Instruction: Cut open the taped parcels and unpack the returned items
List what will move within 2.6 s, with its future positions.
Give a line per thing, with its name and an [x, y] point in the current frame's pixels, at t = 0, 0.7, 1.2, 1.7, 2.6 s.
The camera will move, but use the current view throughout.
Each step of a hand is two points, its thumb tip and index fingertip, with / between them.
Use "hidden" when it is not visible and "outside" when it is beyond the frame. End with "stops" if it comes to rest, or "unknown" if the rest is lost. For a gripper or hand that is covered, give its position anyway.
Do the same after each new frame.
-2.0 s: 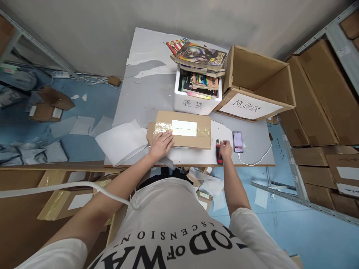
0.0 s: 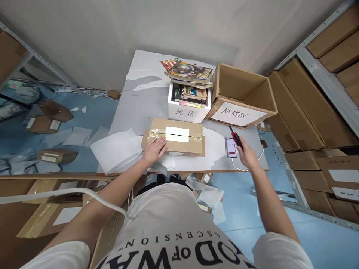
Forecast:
red and black utility knife: [236, 138] [215, 152] [212, 153] stops
left hand: [166, 147]/[168, 142] [165, 148]/[168, 142] [156, 148]/[150, 136] [125, 164]/[122, 163] [137, 150]/[152, 146]
right hand: [237, 147]/[238, 137] [213, 160]/[218, 156] [209, 144]/[208, 140] [203, 145]/[200, 143] [210, 155]/[200, 149]

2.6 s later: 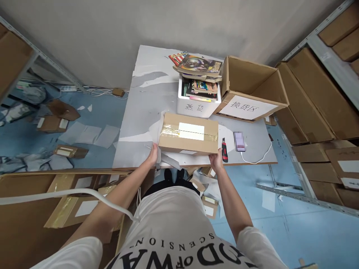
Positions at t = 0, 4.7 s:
left hand: [153, 144]/[165, 141] [72, 249]/[89, 225]
right hand: [223, 148]/[211, 143] [87, 196]/[93, 197]

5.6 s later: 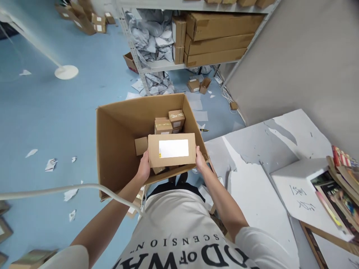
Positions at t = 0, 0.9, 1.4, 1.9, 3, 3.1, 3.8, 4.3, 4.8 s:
small taped cardboard parcel: [172, 149] [260, 203] [261, 210] [255, 207] [263, 209] [263, 209] [257, 207] [258, 210] [254, 206]
left hand: [149, 151]/[155, 149] [249, 178]/[247, 176] [254, 187]/[251, 186] [246, 192]/[244, 188] [258, 195]/[245, 192] [258, 195]/[245, 191] [245, 197]/[244, 194] [253, 192]/[248, 189] [246, 188]/[242, 182]
right hand: [198, 146]/[188, 143] [283, 236]/[270, 217] [279, 238]/[267, 222] [262, 233]/[263, 227] [274, 230]/[266, 231] [273, 230]/[265, 231] [255, 229]/[258, 227] [270, 232]/[263, 233] [265, 237]/[259, 231]

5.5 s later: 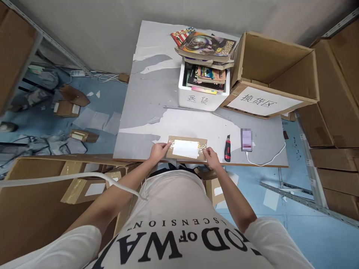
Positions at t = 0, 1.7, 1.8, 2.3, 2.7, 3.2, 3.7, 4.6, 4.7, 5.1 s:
red and black utility knife: [228, 149] [228, 149] [228, 149] [228, 149] [228, 149] [228, 146] [195, 131] [216, 145] [217, 145] [219, 149]
small taped cardboard parcel: [187, 149] [186, 145] [186, 145] [186, 143] [186, 142] stops
left hand: [170, 144]/[168, 150] [167, 145]/[168, 148] [168, 153]/[169, 149] [168, 149]/[169, 146] [171, 142]/[169, 142] [173, 142]/[168, 141] [175, 154]/[181, 149] [174, 151]/[182, 147] [173, 151]/[182, 147] [181, 151]/[184, 136]
right hand: [204, 150]/[205, 153] [206, 149]/[203, 151] [203, 156]/[203, 151] [202, 152]/[203, 151] [203, 142]/[203, 146] [222, 152]/[229, 148] [204, 140]/[199, 129] [221, 147]/[207, 141] [230, 151]/[215, 143] [222, 154]/[223, 146]

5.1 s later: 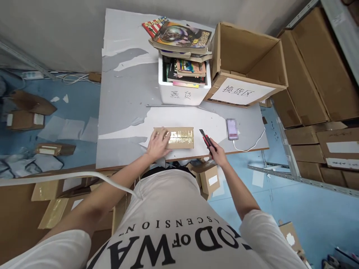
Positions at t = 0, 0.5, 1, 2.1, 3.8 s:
red and black utility knife: [208, 142] [201, 143] [200, 143] [206, 158] hidden
small taped cardboard parcel: [174, 137] [175, 137] [176, 137] [175, 138] [184, 131]
left hand: [171, 149]/[172, 133] [174, 150]/[173, 127] [173, 149]/[172, 128] [173, 146]/[172, 126] [173, 147]/[172, 143]
right hand: [211, 146]/[211, 138] [203, 147]/[204, 140] [203, 148]/[203, 140] [206, 161]/[209, 154] unknown

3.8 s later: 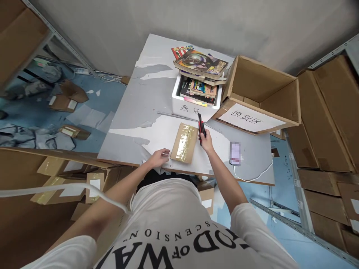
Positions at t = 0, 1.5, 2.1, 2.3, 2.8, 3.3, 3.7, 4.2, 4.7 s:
red and black utility knife: hidden [188, 121] [185, 142] [184, 141] [185, 143] [186, 149] [183, 156] [184, 165] [198, 159]
small taped cardboard parcel: [184, 143] [175, 142] [177, 142] stops
left hand: [170, 156]/[170, 152] [162, 144]/[158, 136] [173, 154]/[172, 134] [174, 154]/[172, 134] [173, 155]/[172, 135] [173, 157]/[172, 136] [173, 156]/[172, 136] [173, 155]/[172, 135] [171, 150]/[175, 142]

